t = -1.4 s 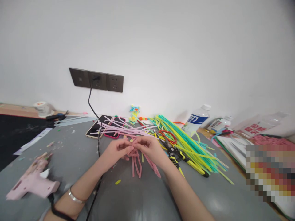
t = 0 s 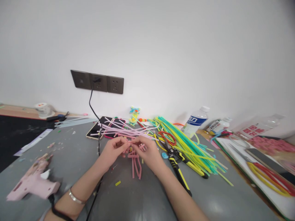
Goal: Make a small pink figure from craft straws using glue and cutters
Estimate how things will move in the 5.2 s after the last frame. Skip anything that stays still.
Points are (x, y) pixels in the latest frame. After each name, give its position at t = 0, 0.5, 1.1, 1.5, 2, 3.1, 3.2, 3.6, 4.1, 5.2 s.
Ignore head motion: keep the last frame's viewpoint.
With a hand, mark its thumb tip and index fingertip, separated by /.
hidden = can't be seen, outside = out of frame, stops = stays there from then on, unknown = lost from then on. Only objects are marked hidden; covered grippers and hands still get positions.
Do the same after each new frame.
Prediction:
pink pipe-cleaner figure piece: (130, 142) (130, 143) (135, 153) (137, 160) (137, 154) (132, 139) (120, 135) (127, 145) (131, 148) (133, 153)
left hand: (132, 143)/(127, 149) (133, 142)/(128, 149) (138, 153)/(134, 159) (141, 164)/(136, 167) (139, 155)/(139, 159) (130, 142)/(130, 145) (123, 134)/(124, 138) (128, 146)/(126, 148) (132, 149)/(129, 152) (133, 153)/(128, 156)
right hand: (133, 144)/(130, 145) (134, 143)/(132, 148) (137, 158)/(134, 151) (138, 167)/(136, 159) (138, 154)/(139, 152) (139, 138)/(137, 138) (141, 136)/(138, 135) (130, 160)/(133, 156) (137, 155)/(138, 157) (138, 151)/(138, 152)

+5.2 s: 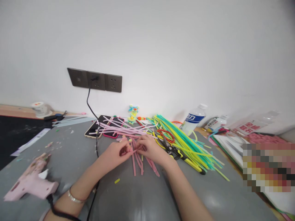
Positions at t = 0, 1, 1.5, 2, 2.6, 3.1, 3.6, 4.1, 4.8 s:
pink pipe-cleaner figure piece: (132, 151) (131, 149) (132, 149) (133, 145) (133, 147) (134, 147) (132, 147) (130, 144) (123, 142)
short folded pink pipe cleaner: (134, 152) (130, 150) (130, 151) (120, 168) stops
left hand: (132, 152)/(127, 154) (132, 151)/(131, 150) (133, 151)/(130, 151) (131, 145)/(129, 149) (130, 147)/(129, 152) (131, 155)/(128, 158) (134, 148)/(130, 154) (132, 144)/(127, 152) (124, 136)/(122, 145)
right hand: (137, 149)/(137, 150) (133, 148)/(133, 151) (131, 149)/(132, 152) (136, 144)/(135, 147) (134, 146)/(137, 149) (140, 143)/(140, 145) (133, 146)/(133, 148) (133, 147)/(131, 149) (127, 150)/(121, 142)

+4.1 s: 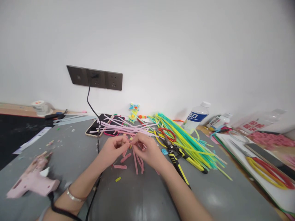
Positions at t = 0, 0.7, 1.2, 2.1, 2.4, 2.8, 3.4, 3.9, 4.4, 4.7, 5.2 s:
pink pipe-cleaner figure piece: (130, 142) (124, 141) (131, 141) (131, 138) (132, 141) (134, 139) (133, 144) (133, 144) (133, 141) (131, 141) (130, 139)
left hand: (133, 143)/(128, 151) (125, 135)/(123, 143) (131, 141)/(130, 140) (128, 138)/(128, 139) (131, 142)/(130, 142) (131, 140)/(130, 142) (136, 149)/(133, 154) (137, 150)/(130, 156) (134, 144)/(129, 149) (134, 142)/(129, 147) (130, 138)/(127, 143)
right hand: (134, 145)/(132, 147) (128, 149)/(122, 141) (134, 140)/(133, 141) (136, 138)/(135, 139) (135, 140)/(134, 141) (134, 139)/(135, 134) (133, 142)/(134, 145) (131, 145)/(132, 148) (132, 141)/(132, 144) (133, 141)/(131, 143) (132, 142)/(129, 141)

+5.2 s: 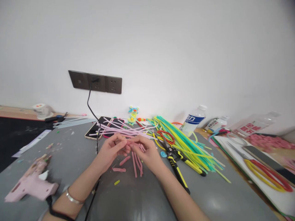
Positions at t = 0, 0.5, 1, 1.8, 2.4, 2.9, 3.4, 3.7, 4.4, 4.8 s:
pink pipe-cleaner figure piece: (129, 142) (128, 144) (130, 142) (132, 144) (129, 147) (128, 144) (129, 141) (130, 141) (131, 148) (131, 150)
left hand: (128, 141)/(126, 146) (130, 147)/(126, 151) (130, 144)/(125, 149) (132, 146)/(127, 153) (126, 140)/(125, 146) (125, 139)/(124, 144) (128, 140)/(127, 138) (128, 141)/(126, 142) (132, 147)/(132, 148) (133, 151)/(133, 152)
right hand: (131, 144)/(128, 144) (129, 145)/(130, 147) (134, 142)/(134, 144) (135, 140)/(135, 142) (131, 145)/(131, 147) (130, 146)/(128, 146) (133, 142)/(132, 143) (134, 141)/(133, 143) (131, 146)/(132, 147) (130, 147)/(130, 145)

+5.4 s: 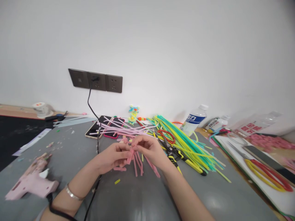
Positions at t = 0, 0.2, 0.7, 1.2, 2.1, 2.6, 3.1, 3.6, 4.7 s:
pink pipe-cleaner figure piece: (131, 154) (130, 156) (129, 153) (129, 153) (133, 149) (130, 142) (129, 147) (132, 144) (132, 142)
left hand: (135, 154)/(131, 157) (134, 157)/(131, 159) (133, 152)/(128, 156) (133, 150)/(127, 154) (133, 145)/(130, 149) (130, 143)/(130, 143) (129, 141)/(130, 139) (133, 144)/(129, 147) (130, 142)/(127, 143)

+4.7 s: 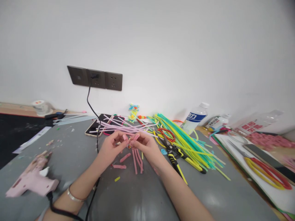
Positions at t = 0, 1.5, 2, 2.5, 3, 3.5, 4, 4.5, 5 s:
pink pipe-cleaner figure piece: (132, 140) (131, 142) (132, 145) (130, 148) (132, 142) (131, 141) (132, 141) (130, 140) (129, 141)
left hand: (130, 140)/(126, 141) (131, 141)/(127, 149) (132, 143)/(128, 150) (136, 154)/(132, 158) (132, 143)/(130, 148) (132, 142)/(129, 147) (131, 142)/(128, 146) (129, 139)/(126, 143) (127, 138)/(123, 143)
right hand: (130, 141)/(134, 143) (133, 144)/(134, 141) (136, 147)/(137, 146) (129, 147)/(128, 146) (135, 137)/(133, 141) (133, 138)/(136, 139) (136, 136)/(136, 137) (136, 137)/(136, 140) (133, 139)/(135, 139)

